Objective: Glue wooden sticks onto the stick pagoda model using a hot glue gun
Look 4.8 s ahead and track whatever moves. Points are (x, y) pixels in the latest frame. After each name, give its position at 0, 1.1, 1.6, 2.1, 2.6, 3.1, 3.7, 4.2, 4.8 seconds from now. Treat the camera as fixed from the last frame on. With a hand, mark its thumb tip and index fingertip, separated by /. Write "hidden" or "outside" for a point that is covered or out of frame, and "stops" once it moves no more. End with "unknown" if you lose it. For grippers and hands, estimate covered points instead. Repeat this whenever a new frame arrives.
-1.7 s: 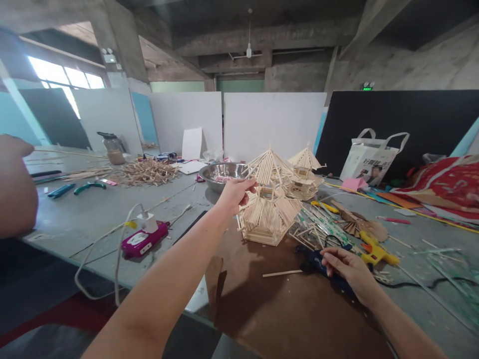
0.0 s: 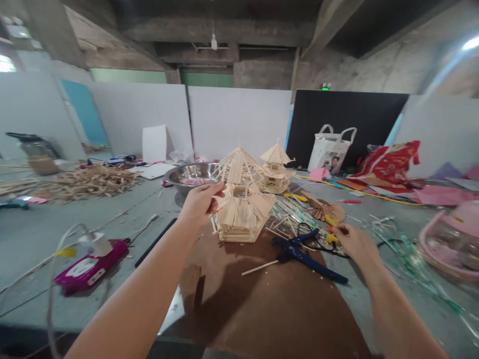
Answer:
yellow hot glue gun: (333, 228) (338, 222) (339, 219) (319, 231) (319, 232) (319, 232) (317, 234) (314, 236) (311, 240)
left hand: (224, 184)/(225, 191) (270, 245)/(268, 256) (269, 242)/(269, 251) (269, 246)/(269, 252) stops
right hand: (334, 229)/(335, 232) (341, 227)/(343, 234) (334, 224)/(335, 229) (314, 240)/(311, 242) (313, 242)/(311, 248) (313, 242)/(313, 250) (311, 244)/(313, 253) (308, 247)/(315, 257) (305, 249)/(307, 254)

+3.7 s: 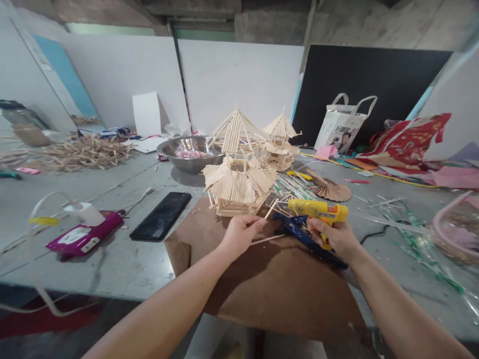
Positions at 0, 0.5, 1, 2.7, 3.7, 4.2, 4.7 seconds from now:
yellow hot glue gun: (320, 210) (317, 213) (313, 217) (401, 105) (248, 113) (240, 121) (236, 119)
thin wooden stick: (270, 209) (270, 209) (270, 208) (257, 207) (205, 170) stops
left hand: (266, 221)/(267, 228) (266, 221)/(267, 228) (266, 220)/(266, 230) (254, 217)/(254, 231) (204, 179)/(210, 194) (203, 178)/(209, 191) (201, 176)/(207, 188)
right hand: (311, 221)/(312, 230) (307, 224)/(313, 234) (304, 226)/(305, 230) (373, 111)/(365, 126) (246, 125)/(260, 133) (237, 132)/(247, 139) (233, 130)/(239, 133)

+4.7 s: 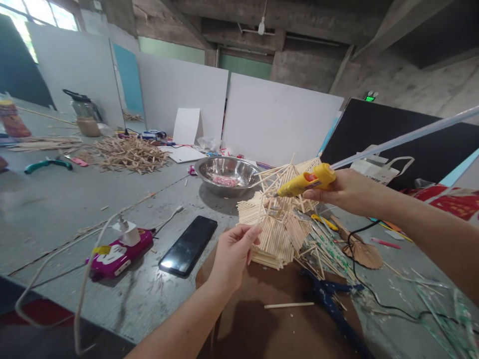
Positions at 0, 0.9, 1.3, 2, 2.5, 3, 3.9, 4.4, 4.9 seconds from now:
yellow hot glue gun: (307, 182) (334, 181) (347, 181) (347, 184) (347, 184) (339, 180) (321, 177) stops
thin wooden stick: (264, 216) (273, 192) (274, 189) stops
left hand: (260, 228)/(260, 238) (271, 207)/(265, 222) (272, 202)/(268, 216) (274, 200)/(274, 211) (274, 200)/(275, 210) (275, 200)/(275, 210) (277, 202)/(270, 210) stops

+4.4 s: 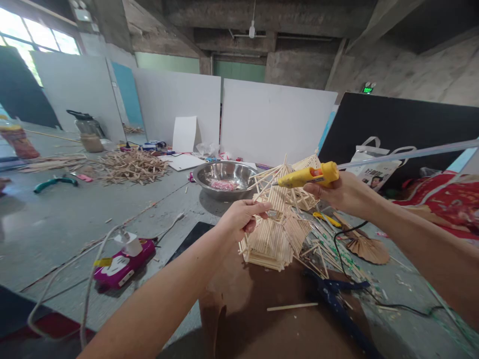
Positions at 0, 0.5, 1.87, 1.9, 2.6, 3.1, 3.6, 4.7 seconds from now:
yellow hot glue gun: (308, 177) (308, 176) (312, 177) (312, 177) (313, 176) (314, 176) (353, 181) (414, 267)
thin wooden stick: (292, 306) (292, 306) (292, 306) (292, 306) (292, 306) (292, 306) (292, 306) (307, 302)
left hand: (271, 204)/(263, 212) (270, 204)/(263, 213) (268, 203)/(267, 213) (268, 203)/(267, 213) (269, 206)/(270, 215) (270, 206)/(269, 217) (272, 237)/(268, 249) (295, 300)/(294, 302)
right hand: (304, 187)/(318, 199) (301, 186)/(317, 198) (306, 186)/(316, 195) (305, 186)/(316, 195) (307, 187)/(314, 195) (309, 188)/(318, 196) (342, 191)/(343, 202) (410, 259)/(402, 264)

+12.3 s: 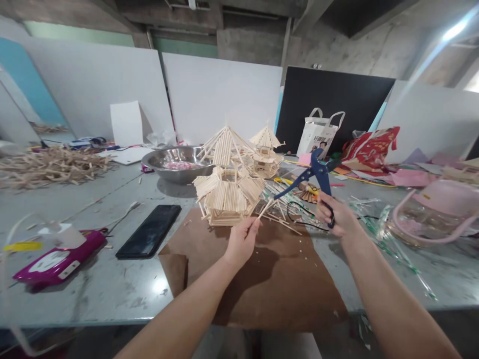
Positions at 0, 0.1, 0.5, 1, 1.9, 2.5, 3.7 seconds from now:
dark blue cutting pliers: (314, 175) (309, 181) (298, 192) (300, 197) (276, 219) (272, 227) (270, 227)
thin wooden stick: (264, 211) (265, 211) (276, 223) (285, 233) (262, 211) stops
left hand: (259, 222)/(261, 230) (258, 223)/(262, 230) (265, 229)/(268, 239) (274, 240)/(277, 248) (255, 222)/(257, 232) (258, 227)/(258, 238) (257, 225)/(260, 233)
right hand: (318, 195)/(320, 204) (313, 200)/(312, 208) (304, 213)/(303, 218) (298, 230)/(286, 221) (283, 236)/(280, 216) (280, 241)/(275, 221) (279, 243)/(274, 227)

